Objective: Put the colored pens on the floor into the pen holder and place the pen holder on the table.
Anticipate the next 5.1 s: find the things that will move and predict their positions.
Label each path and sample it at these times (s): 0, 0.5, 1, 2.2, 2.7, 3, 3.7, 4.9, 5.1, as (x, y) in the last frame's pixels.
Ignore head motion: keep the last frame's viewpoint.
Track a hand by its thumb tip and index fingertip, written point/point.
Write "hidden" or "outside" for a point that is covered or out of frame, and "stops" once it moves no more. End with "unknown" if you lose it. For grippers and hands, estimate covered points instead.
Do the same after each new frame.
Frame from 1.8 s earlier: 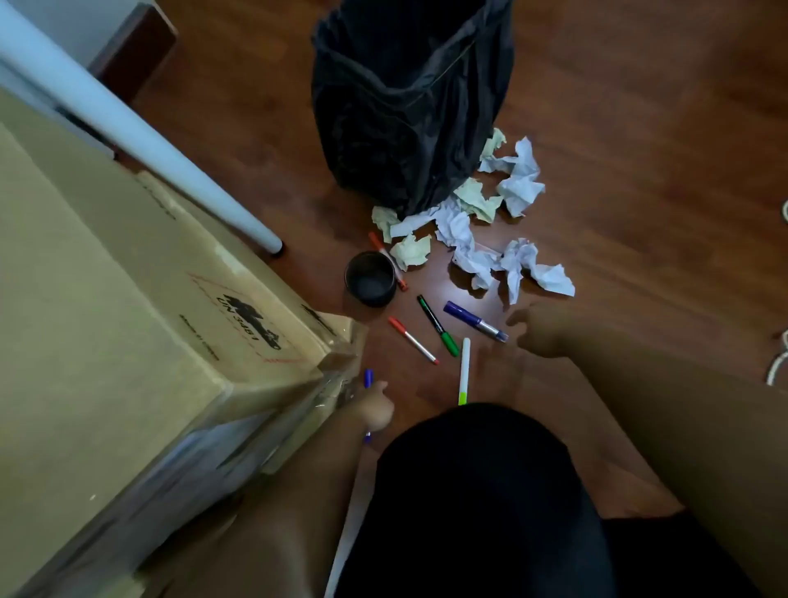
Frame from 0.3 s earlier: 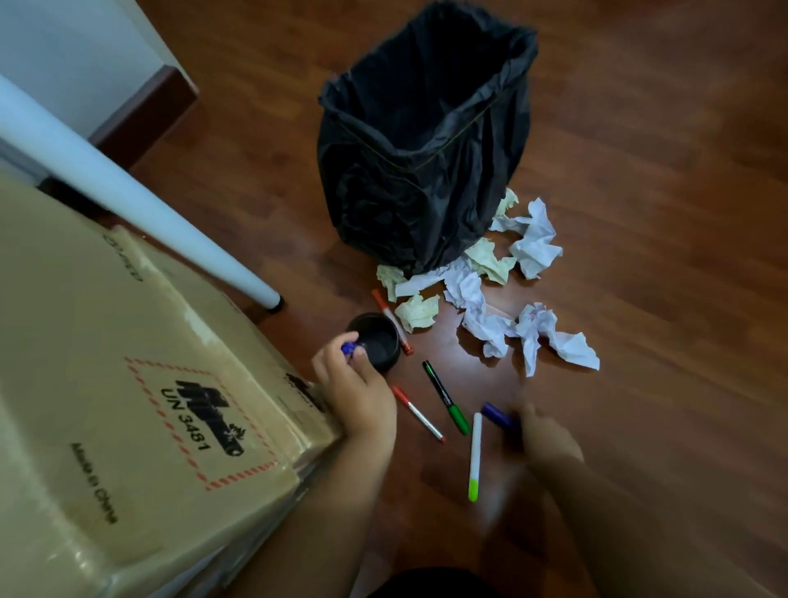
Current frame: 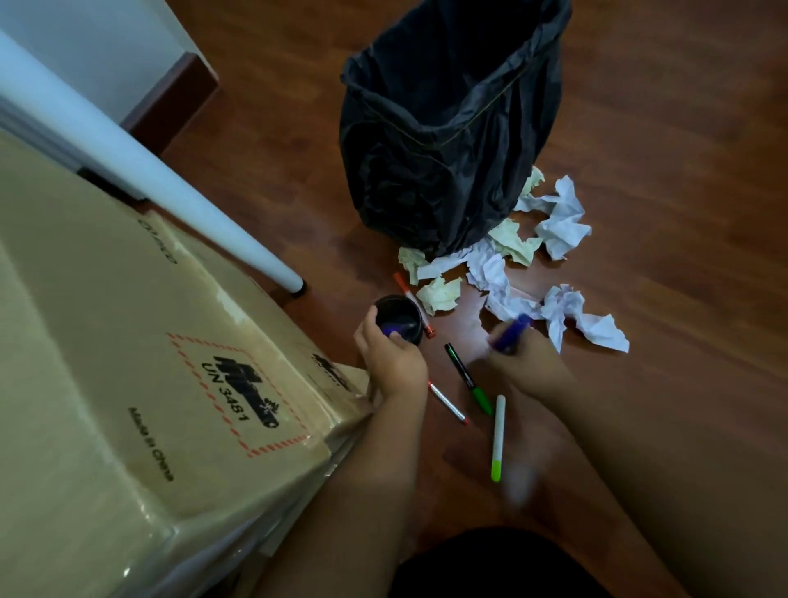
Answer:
thick blue marker: (508, 335) (406, 316) stops
thin red and white pen: (445, 401) (449, 405) (442, 409) hidden (567, 359) stops
white and lime highlighter: (499, 438) (499, 438) (515, 426) hidden (540, 365) stops
green and black marker: (468, 379) (468, 379) (468, 379) (472, 368) (542, 404) (654, 354) outside stops
orange-red capped marker: (414, 306) (414, 306) (414, 306) (414, 306) (414, 306) (414, 306) (418, 306) (664, 328) (664, 328)
black mesh pen holder: (398, 321) (398, 321) (398, 321) hidden (475, 357) (509, 357) (517, 358) (599, 362) outside
left hand: (393, 334)/(374, 305) (440, 416)/(448, 382) (416, 402)/(424, 390) (445, 323)/(403, 278) (479, 391)/(469, 318) (509, 392)/(498, 313) (431, 334)/(416, 321) (546, 368)/(558, 328) (733, 408)/(715, 260)
right hand: (479, 356)/(487, 347) (455, 331)/(459, 306) (519, 460)/(510, 450) (476, 407)/(478, 386) (559, 430)/(557, 413) (622, 347)/(625, 341) (542, 350)/(537, 335) (645, 365)/(624, 342) outside

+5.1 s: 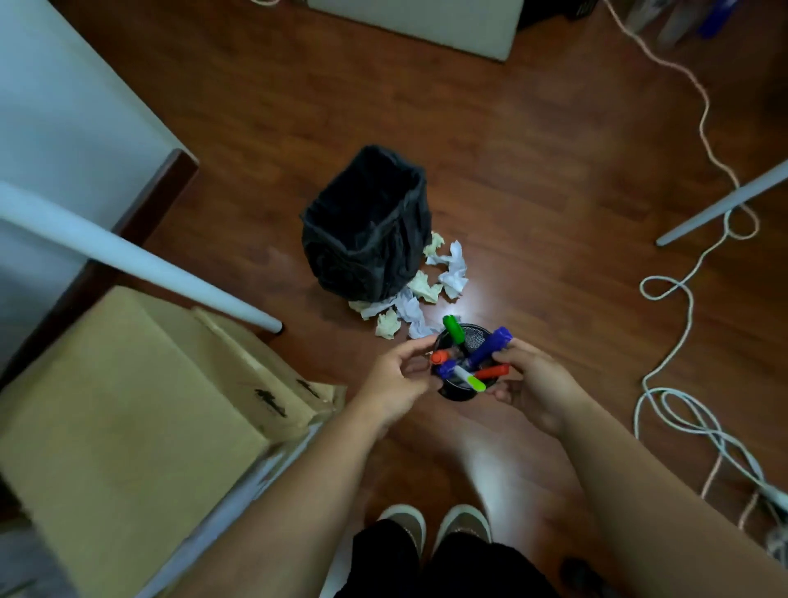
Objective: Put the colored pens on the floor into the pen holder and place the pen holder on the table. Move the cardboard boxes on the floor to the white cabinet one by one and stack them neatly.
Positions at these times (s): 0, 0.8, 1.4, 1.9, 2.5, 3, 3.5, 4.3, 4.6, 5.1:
black mesh pen holder: (464, 365) hidden hidden hidden outside outside stops

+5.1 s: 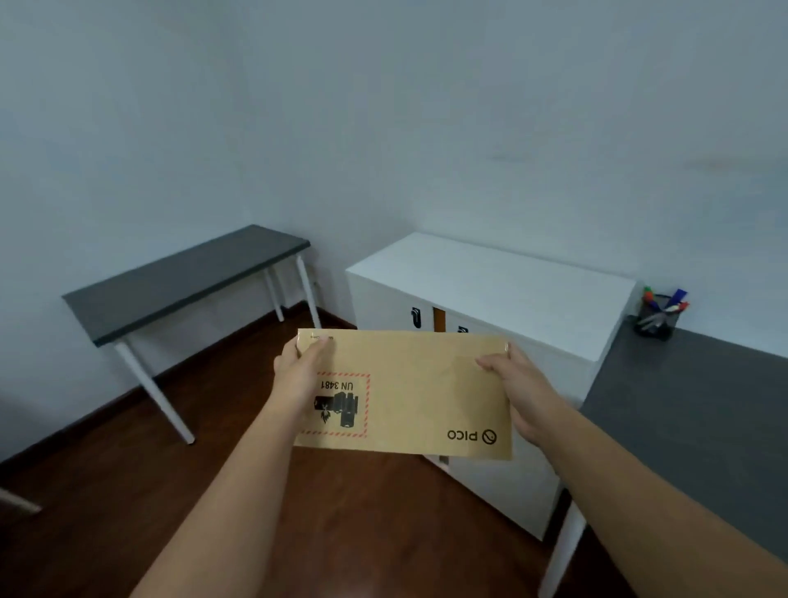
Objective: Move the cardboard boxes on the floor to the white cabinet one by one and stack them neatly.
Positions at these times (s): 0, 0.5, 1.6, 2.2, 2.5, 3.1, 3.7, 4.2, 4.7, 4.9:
plain PICO cardboard box: (404, 392) (385, 280) (412, 249) (405, 233) (408, 230) hidden hidden hidden hidden hidden
left hand: (321, 334)/(314, 333) (326, 241)/(322, 235) (371, 219)/(365, 220) (376, 219)/(362, 225) (378, 215)/(360, 222) (575, 454)/(590, 465) outside outside outside outside
right hand: (479, 358)/(479, 345) (434, 247)/(446, 234) (399, 226)/(425, 246) (424, 216)/(422, 217) (439, 214)/(441, 218) outside outside outside outside outside

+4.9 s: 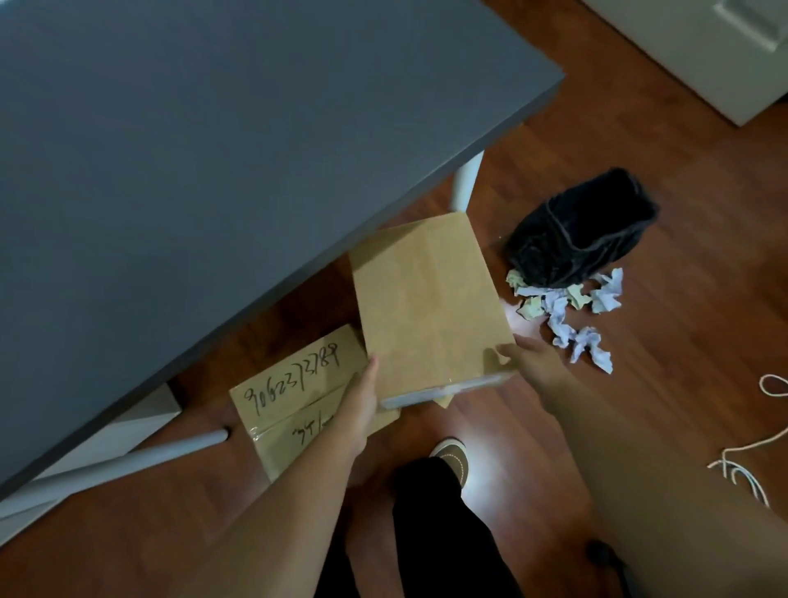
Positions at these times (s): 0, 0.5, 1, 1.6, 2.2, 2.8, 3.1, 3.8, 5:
cardboard box with white shipping label: (431, 308) (445, 399) hidden hidden outside outside outside outside outside
left hand: (380, 343)/(393, 366) (287, 314)/(314, 288) unknown
right hand: (496, 345)/(496, 341) (547, 359)/(597, 378) unknown

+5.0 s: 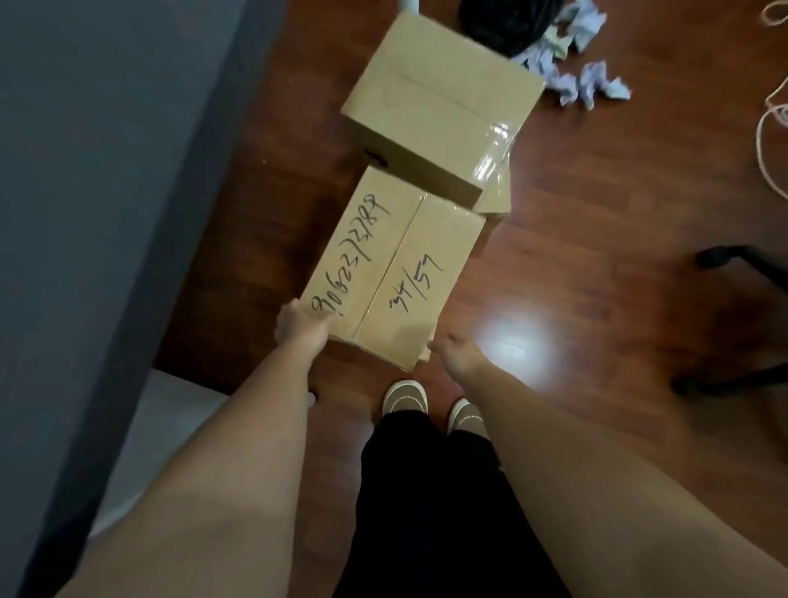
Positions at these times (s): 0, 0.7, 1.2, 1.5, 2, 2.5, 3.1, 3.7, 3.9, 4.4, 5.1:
cardboard box marked 34/57: (392, 268) (473, 347) hidden hidden hidden hidden hidden hidden hidden hidden hidden
cardboard box with overlapping labels: (441, 105) (441, 105) (441, 105) (441, 105) (441, 105) (441, 105) (441, 105) (441, 105) (441, 105) (445, 80) outside
left hand: (335, 312)/(300, 304) (444, 255)/(396, 256) unknown
right hand: (430, 344)/(441, 338) (633, 313)/(641, 342) unknown

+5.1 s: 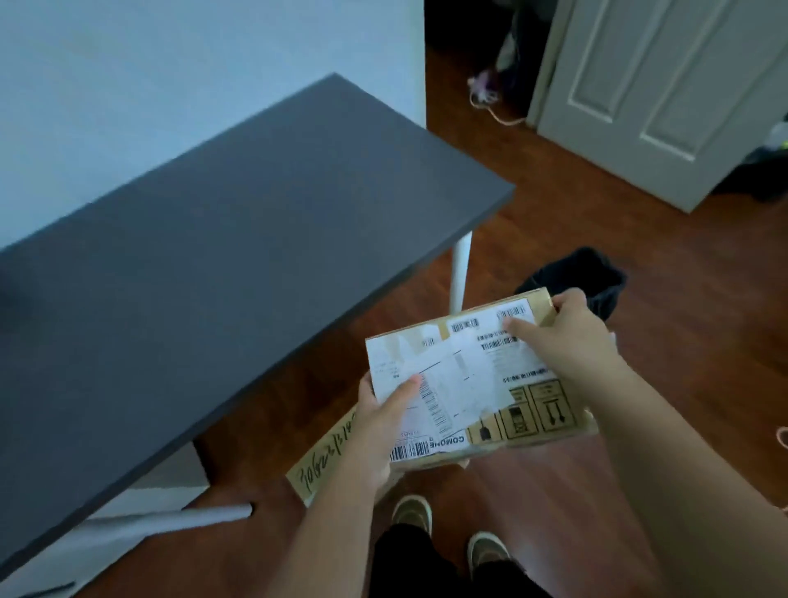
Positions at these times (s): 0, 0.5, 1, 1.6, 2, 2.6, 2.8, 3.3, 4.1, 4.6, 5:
cardboard box with overlapping labels: (478, 380) outside hidden hidden hidden hidden hidden hidden hidden hidden hidden
left hand: (425, 379)/(396, 369) outside unknown

